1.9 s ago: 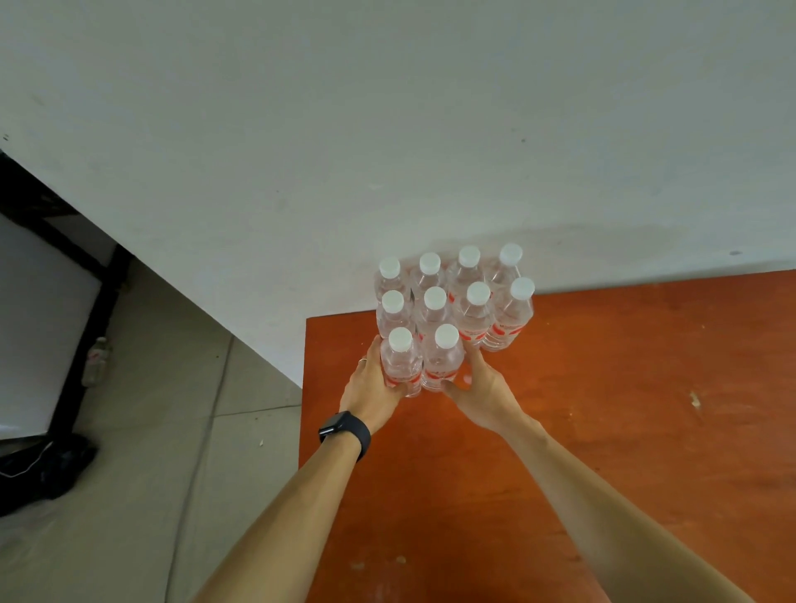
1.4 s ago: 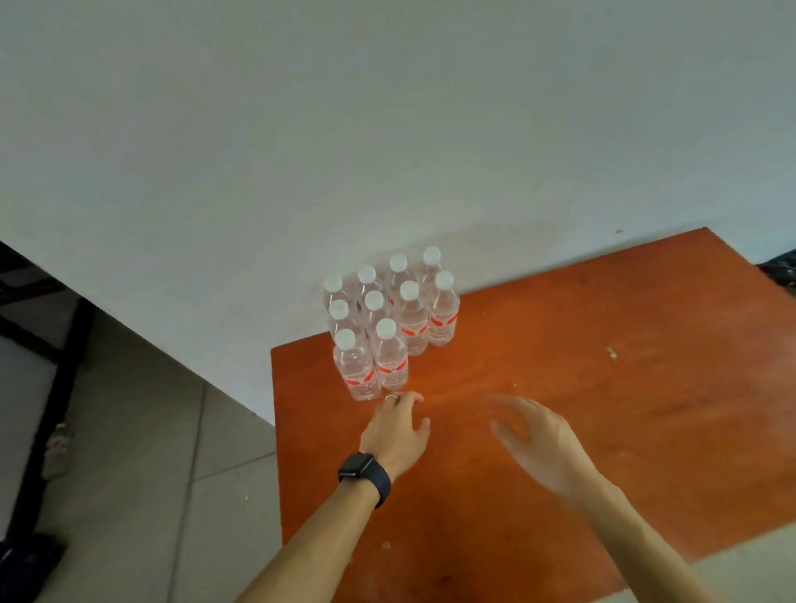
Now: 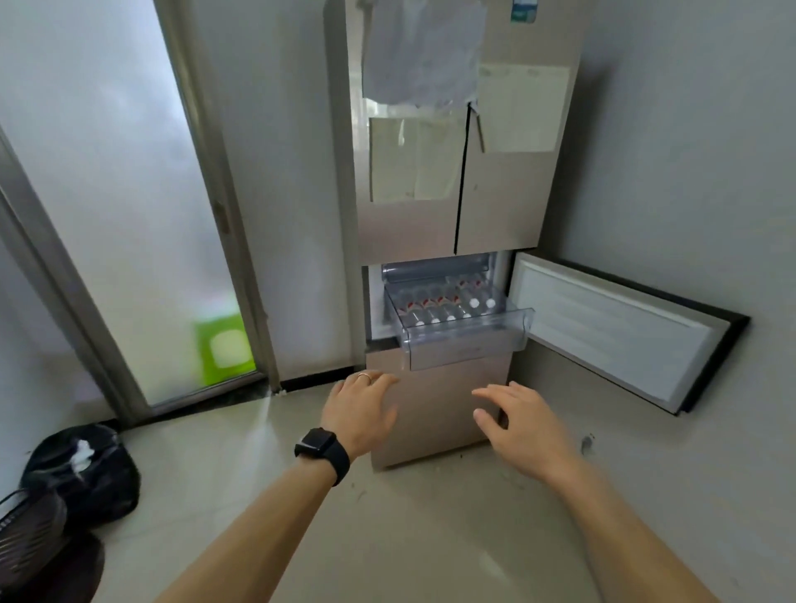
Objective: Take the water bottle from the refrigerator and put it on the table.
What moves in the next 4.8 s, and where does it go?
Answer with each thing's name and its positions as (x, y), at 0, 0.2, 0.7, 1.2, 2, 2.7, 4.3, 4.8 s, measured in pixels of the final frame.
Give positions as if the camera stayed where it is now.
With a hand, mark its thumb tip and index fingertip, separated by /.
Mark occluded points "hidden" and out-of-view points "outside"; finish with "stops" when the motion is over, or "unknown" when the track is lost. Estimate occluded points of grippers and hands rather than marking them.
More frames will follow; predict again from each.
clear water bottle with red label: (465, 293) (465, 293) (465, 293) (465, 293) (466, 296) (459, 293) (454, 301) (440, 281)
clear water bottle with red label: (483, 292) (483, 292) (483, 292) (483, 292) (483, 293) (495, 286) hidden (477, 274)
left hand: (395, 404)/(397, 373) (421, 346)/(422, 323) (458, 304)/(456, 293) (471, 301)/(466, 303) (474, 295)/(471, 305) (461, 282)/(444, 288) (462, 303)/(455, 293) (457, 279)/(440, 266)
right hand: (478, 410)/(474, 387) (493, 351)/(490, 337) (499, 300)/(496, 294) (496, 287)/(498, 287) (486, 283)/(481, 298) (504, 262)/(513, 266) unknown

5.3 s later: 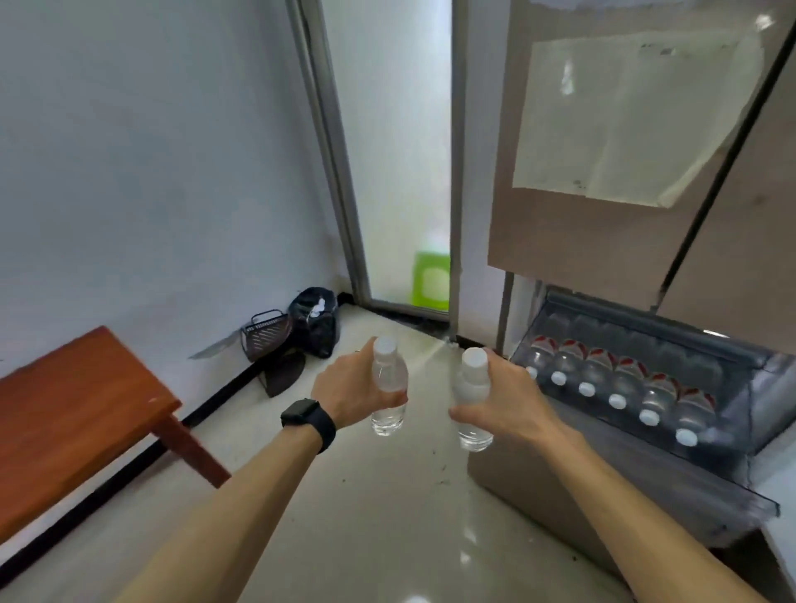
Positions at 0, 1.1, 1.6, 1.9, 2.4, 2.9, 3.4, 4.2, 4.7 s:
clear water bottle with red label: (388, 388) outside outside outside outside outside outside outside outside
clear water bottle with red label: (473, 399) outside outside outside outside outside outside outside outside
left hand: (411, 391)/(388, 357) outside outside outside outside outside outside outside outside
right hand: (448, 411)/(465, 371) outside outside outside outside outside outside outside outside

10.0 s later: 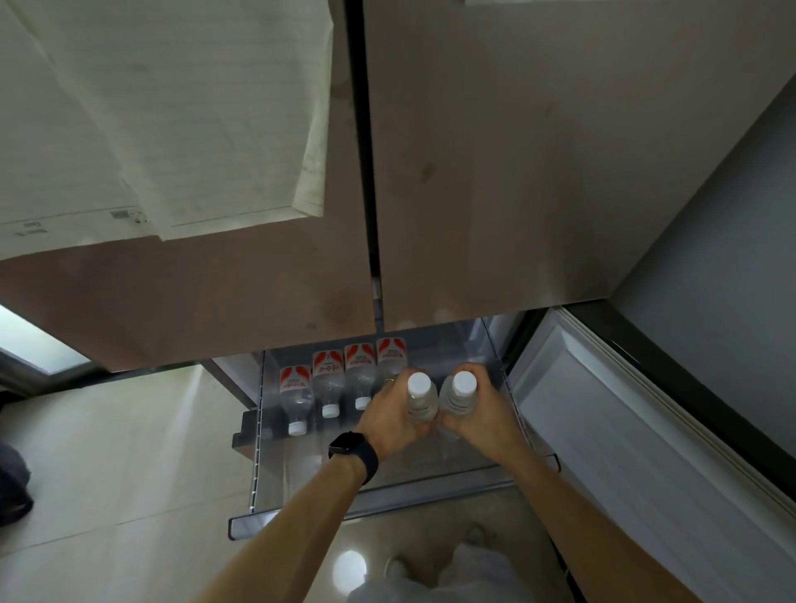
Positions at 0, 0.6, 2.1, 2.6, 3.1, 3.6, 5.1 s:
clear water bottle with red label: (422, 400) (392, 418) hidden hidden hidden hidden hidden
clear water bottle with red label: (456, 399) (522, 420) hidden hidden hidden hidden hidden
left hand: (437, 423)/(426, 388) (418, 442)/(394, 397) unknown
right hand: (439, 425)/(455, 380) (507, 448)/(520, 393) unknown

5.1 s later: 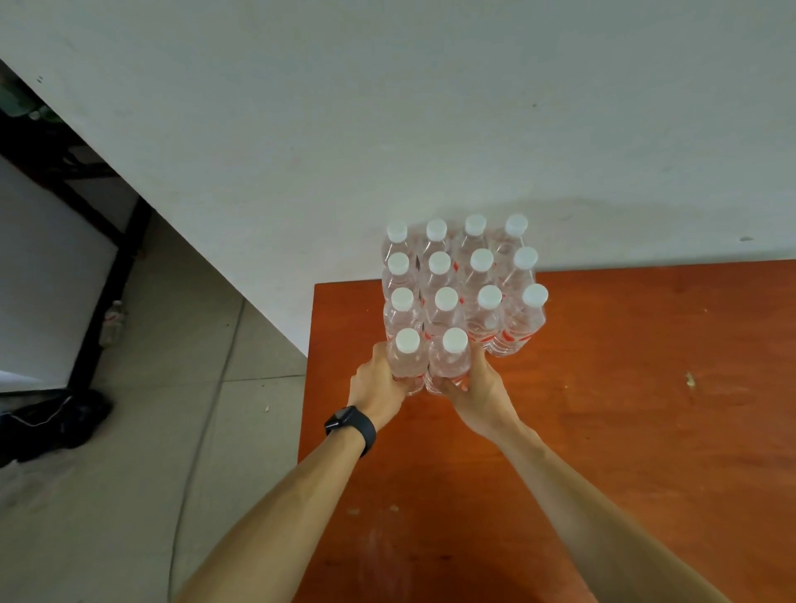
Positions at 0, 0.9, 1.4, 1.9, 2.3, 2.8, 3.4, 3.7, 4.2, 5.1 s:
left hand: (422, 370)/(396, 345) (427, 370)/(402, 330) (431, 380)/(397, 332) (402, 396)/(378, 364) (629, 517)/(626, 470) unknown
right hand: (434, 377)/(456, 331) (438, 377)/(460, 333) (433, 383)/(458, 333) (488, 419)/(501, 380) (726, 592)/(716, 546) unknown

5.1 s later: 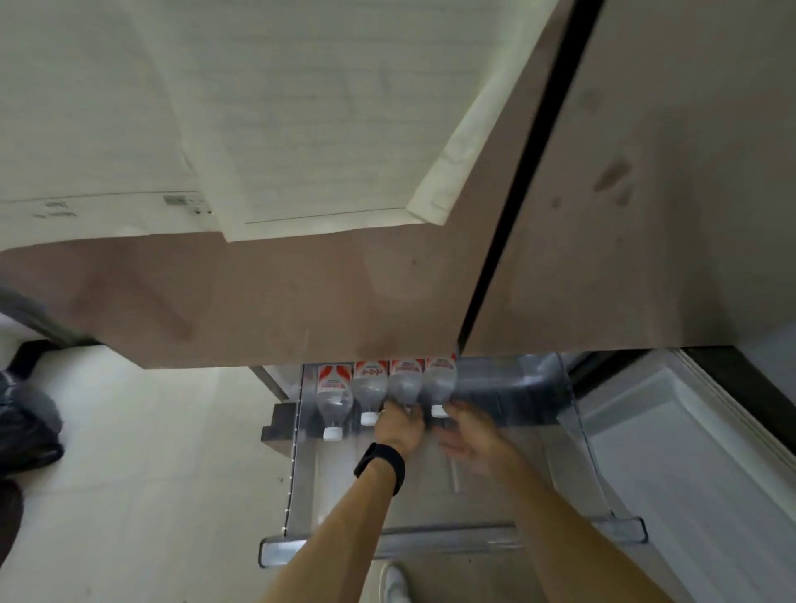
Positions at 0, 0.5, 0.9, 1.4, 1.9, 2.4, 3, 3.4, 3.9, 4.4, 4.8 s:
clear water bottle with red label: (405, 380) (412, 404) (420, 434) (429, 452) (432, 442) (428, 435) outside hidden hidden hidden hidden
clear water bottle with red label: (440, 379) (469, 404) (488, 454) (472, 455) (474, 447) (490, 442) outside hidden hidden hidden hidden
left hand: (418, 403)/(404, 396) (429, 422)/(420, 440) (412, 407)/(384, 405) (446, 442)/(421, 414) (441, 473)/(437, 421) (444, 468)/(432, 411) outside unknown
right hand: (440, 402)/(438, 402) (473, 415)/(466, 444) (522, 432)/(542, 432) (463, 455)/(479, 435) (450, 482)/(463, 427) (462, 472)/(482, 434) outside unknown

